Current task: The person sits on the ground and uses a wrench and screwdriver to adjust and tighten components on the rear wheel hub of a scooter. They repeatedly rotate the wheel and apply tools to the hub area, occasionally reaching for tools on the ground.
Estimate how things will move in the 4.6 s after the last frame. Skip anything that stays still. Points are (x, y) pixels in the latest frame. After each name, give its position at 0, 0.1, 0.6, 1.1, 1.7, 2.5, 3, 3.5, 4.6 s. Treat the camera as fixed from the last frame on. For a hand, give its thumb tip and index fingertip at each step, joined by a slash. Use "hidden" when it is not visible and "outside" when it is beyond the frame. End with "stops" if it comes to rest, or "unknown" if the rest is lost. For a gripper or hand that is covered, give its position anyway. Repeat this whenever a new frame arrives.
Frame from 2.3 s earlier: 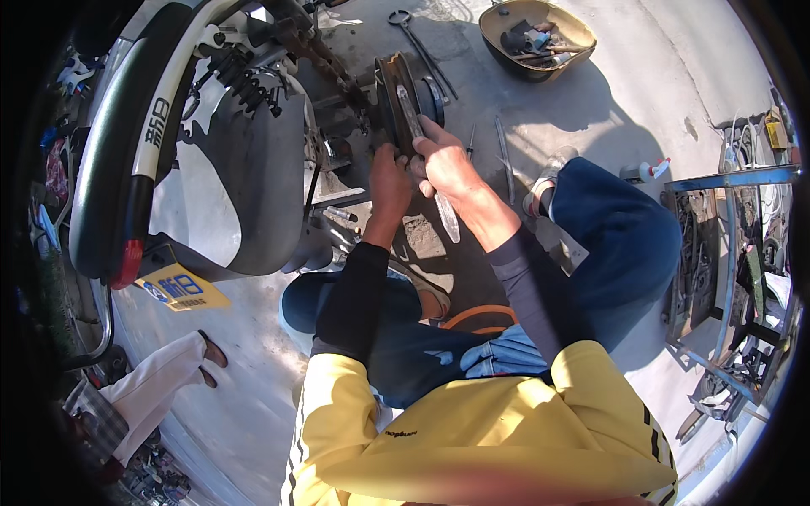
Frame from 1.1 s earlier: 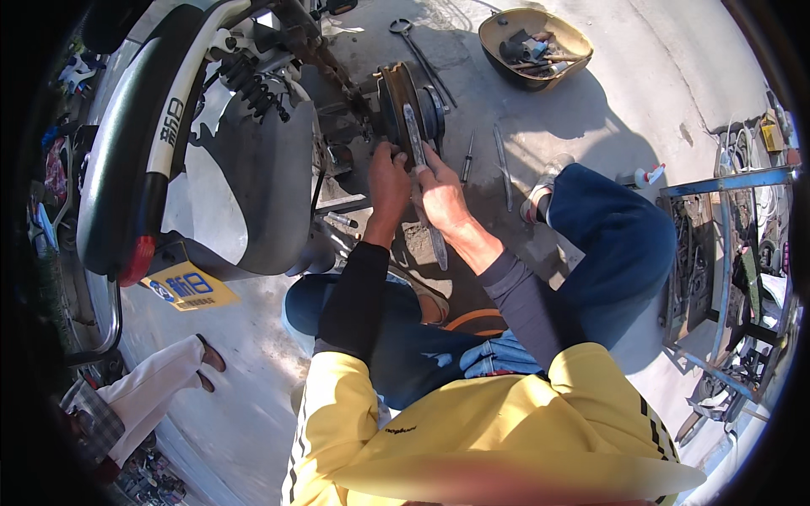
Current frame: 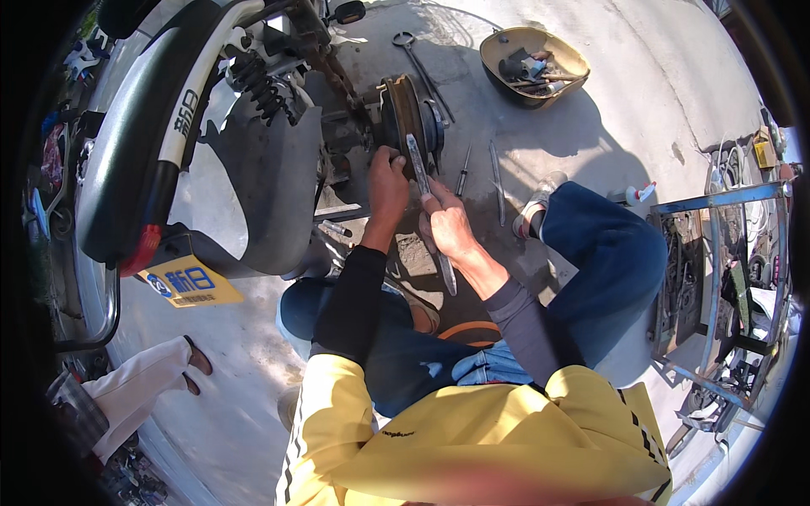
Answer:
flat steel tire lever: (430, 213) (431, 190) (427, 194) (423, 198) (428, 216) (428, 184) (432, 203) (431, 194) (552, 190)
left hand: (401, 158)/(397, 155) (401, 154)/(396, 150) (399, 158)/(395, 156) (402, 175)/(397, 167) (404, 172)/(399, 165) (401, 163)/(397, 161) (400, 172)/(395, 167) (397, 149)/(395, 143) (382, 157)/(380, 151)
right hand: (426, 192)/(415, 173) (423, 168)/(410, 154) (417, 174)/(407, 158) (417, 175)/(402, 164) (427, 195)/(414, 184) (418, 162)/(404, 161) (423, 186)/(411, 176) (422, 175)/(409, 169) (532, 181)/(523, 173)

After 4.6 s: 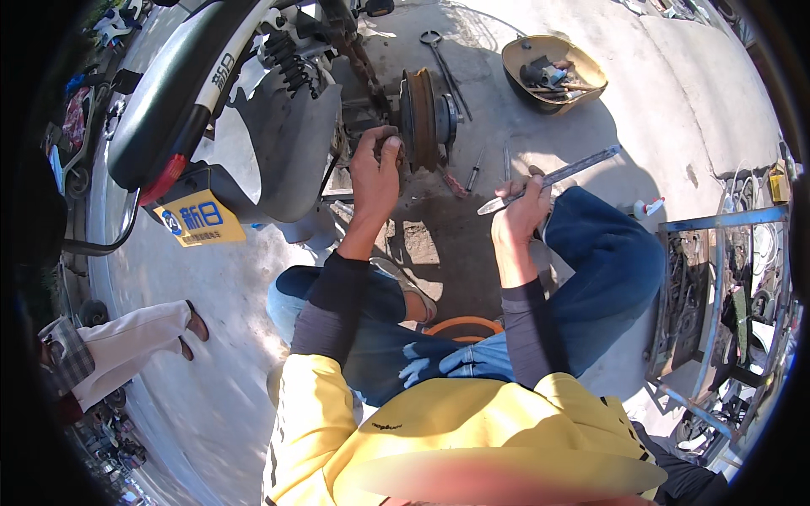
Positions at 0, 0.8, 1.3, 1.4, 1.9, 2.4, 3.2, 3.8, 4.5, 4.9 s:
flat steel tire lever: (549, 178) (431, 186) (462, 253) stops
red-handled wire brush: (452, 183) (452, 183) (452, 183) (452, 183) (446, 171) (471, 189) (436, 127) (438, 101) (430, 89) (434, 90)
left hand: (394, 139)/(394, 133) (375, 151)/(374, 142) (401, 163)/(390, 150) (409, 164)/(396, 151) (391, 180)/(383, 164) (401, 159)/(392, 146) (409, 147)/(404, 139) (411, 150)/(408, 147) (414, 165)/(410, 159) (413, 186)/(415, 170)
right hand: (537, 176)/(529, 168) (412, 193)/(409, 203) (457, 269)/(470, 263) (456, 265)/(466, 262) (443, 195)/(448, 182) (469, 210)/(480, 202) (435, 182)/(440, 135) (425, 161)/(435, 113) (429, 139)/(436, 92) (436, 133)/(443, 99)

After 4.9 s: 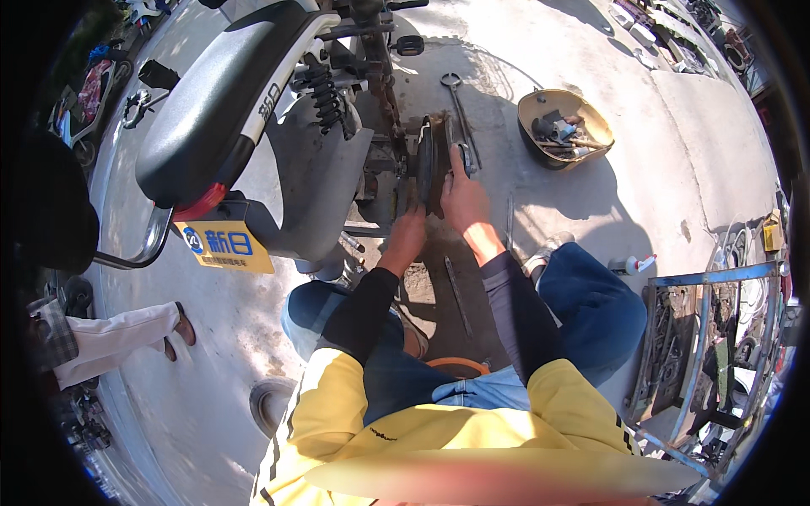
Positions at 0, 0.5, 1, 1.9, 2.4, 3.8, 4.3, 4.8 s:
red-handled wire brush: (453, 145) (444, 151) (435, 200) (442, 176) (440, 140) (443, 194) (449, 143) (490, 266)
left hand: (417, 229)/(420, 214) (431, 206)/(426, 205) (435, 211)/(432, 210) (436, 216)/(437, 213) (436, 218)/(437, 218) (433, 216)/(433, 213) (437, 215)/(437, 213) (453, 200)/(444, 171)
right hand: (447, 183)/(457, 151) (450, 177)/(459, 146) (454, 215)/(466, 180) (462, 195)/(468, 159) (459, 162)/(466, 131) (456, 219)/(471, 184) (461, 167)/(470, 135) (498, 292)/(510, 266)

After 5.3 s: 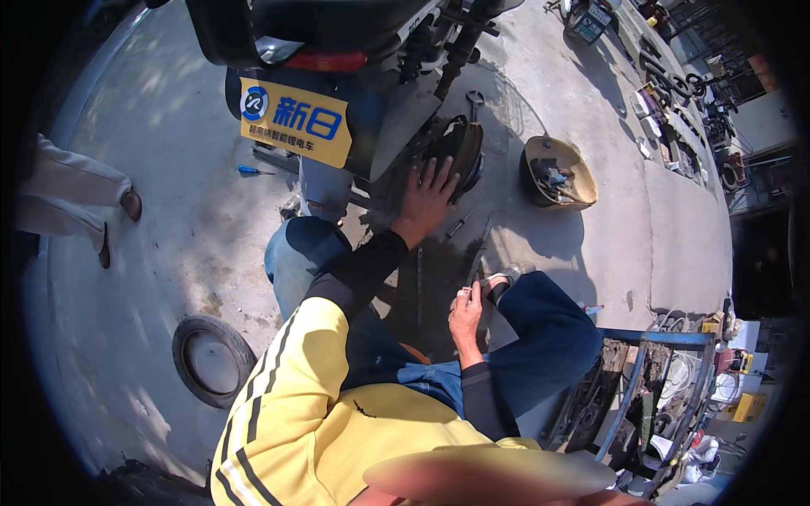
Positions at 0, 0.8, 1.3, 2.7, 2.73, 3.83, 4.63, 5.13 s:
rusty scooter wheel rim with hub motor: (457, 156) (452, 158) (458, 158) (439, 149) (441, 148) (418, 141) (450, 160) (451, 158)
red-handled wire brush: (476, 272) (463, 273) (462, 279) (439, 257) stops
large metal pliers: hidden hidden hidden hidden hidden (697, 393) (732, 367) (678, 279)
left hand: (452, 209)/(456, 174) (445, 219)/(447, 188) (462, 185)/(457, 150) (431, 168)/(429, 140) (431, 168)/(429, 140) (408, 167)/(407, 137) (427, 187)/(421, 160) (442, 162)/(438, 140)
right hand: (462, 289)/(473, 276) (453, 290)/(463, 276) (452, 294)/(467, 279) (557, 334)/(574, 323) (574, 347)/(591, 338) (697, 393)/(703, 400) (725, 371)/(730, 375) (701, 276)/(678, 259)

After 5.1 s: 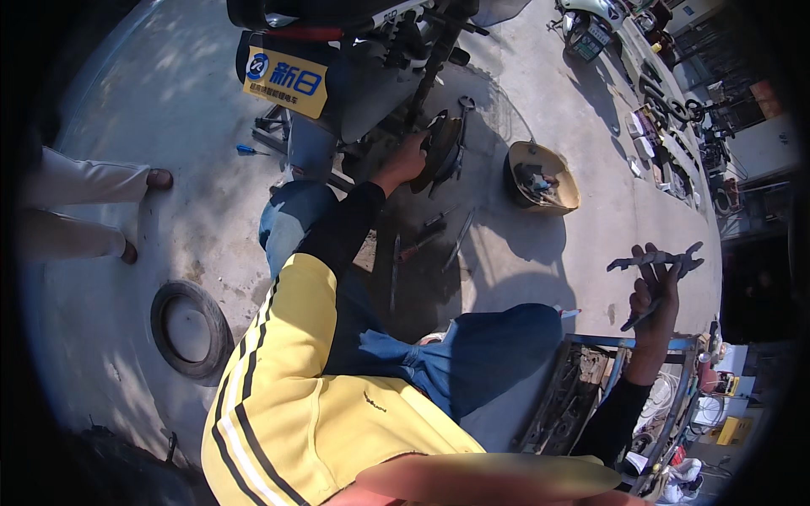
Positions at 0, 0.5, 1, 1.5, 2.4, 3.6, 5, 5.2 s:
large metal pliers: (656, 273) (379, 199) (403, 164) (409, 161) (416, 169) (396, 156) (415, 207) (432, 228)
left hand: (428, 152)/(427, 133) (414, 150)/(416, 155) (421, 145)/(421, 156) (424, 150)/(419, 167) (444, 176)/(447, 188) (422, 154)/(412, 172) (379, 184)/(362, 189) (397, 172)/(393, 160)
right hand: (680, 269)/(656, 252) (407, 195)/(400, 202) (416, 159)/(401, 158) (421, 171)/(412, 170) (420, 194)/(413, 204) (403, 167)/(398, 165) (380, 217)/(364, 225) (390, 239)/(388, 250)

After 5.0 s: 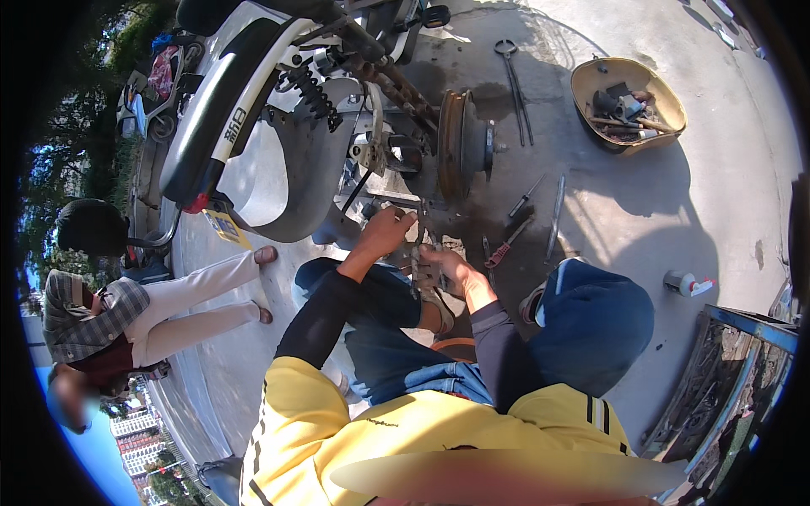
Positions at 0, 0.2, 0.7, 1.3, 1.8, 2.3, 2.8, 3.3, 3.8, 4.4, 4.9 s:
flat steel tire lever: (489, 259) (489, 259) (489, 259) (489, 259) (489, 259) (489, 259) (489, 259) (489, 259) (489, 279) (457, 230) (453, 227)
red-handled wire brush: (508, 243) (508, 243) (508, 243) (508, 243) (508, 243) (508, 243) (514, 240) (538, 235) stops
large metal pliers: (419, 250) (466, 256) (481, 196) (473, 202) (489, 217) (586, 244) (593, 240) stops
left hand: (414, 210)/(406, 218) (425, 191)/(420, 176) (460, 168)/(456, 162) (458, 176)/(454, 171) (454, 159)/(455, 160) (447, 161)/(443, 146) (449, 163)/(442, 146) (451, 156)/(445, 142) (451, 159)/(445, 143) (448, 164)/(447, 147) (446, 169)/(448, 159)
right hand: (427, 245)/(418, 256) (455, 256)/(461, 265) (486, 200)/(498, 209) (476, 204)/(484, 218) (498, 229)/(509, 212) (552, 237)/(579, 235) (495, 257)/(512, 259) (506, 271)/(525, 269) (491, 285)/(500, 281) (463, 218)/(470, 191) (455, 206)/(466, 182)

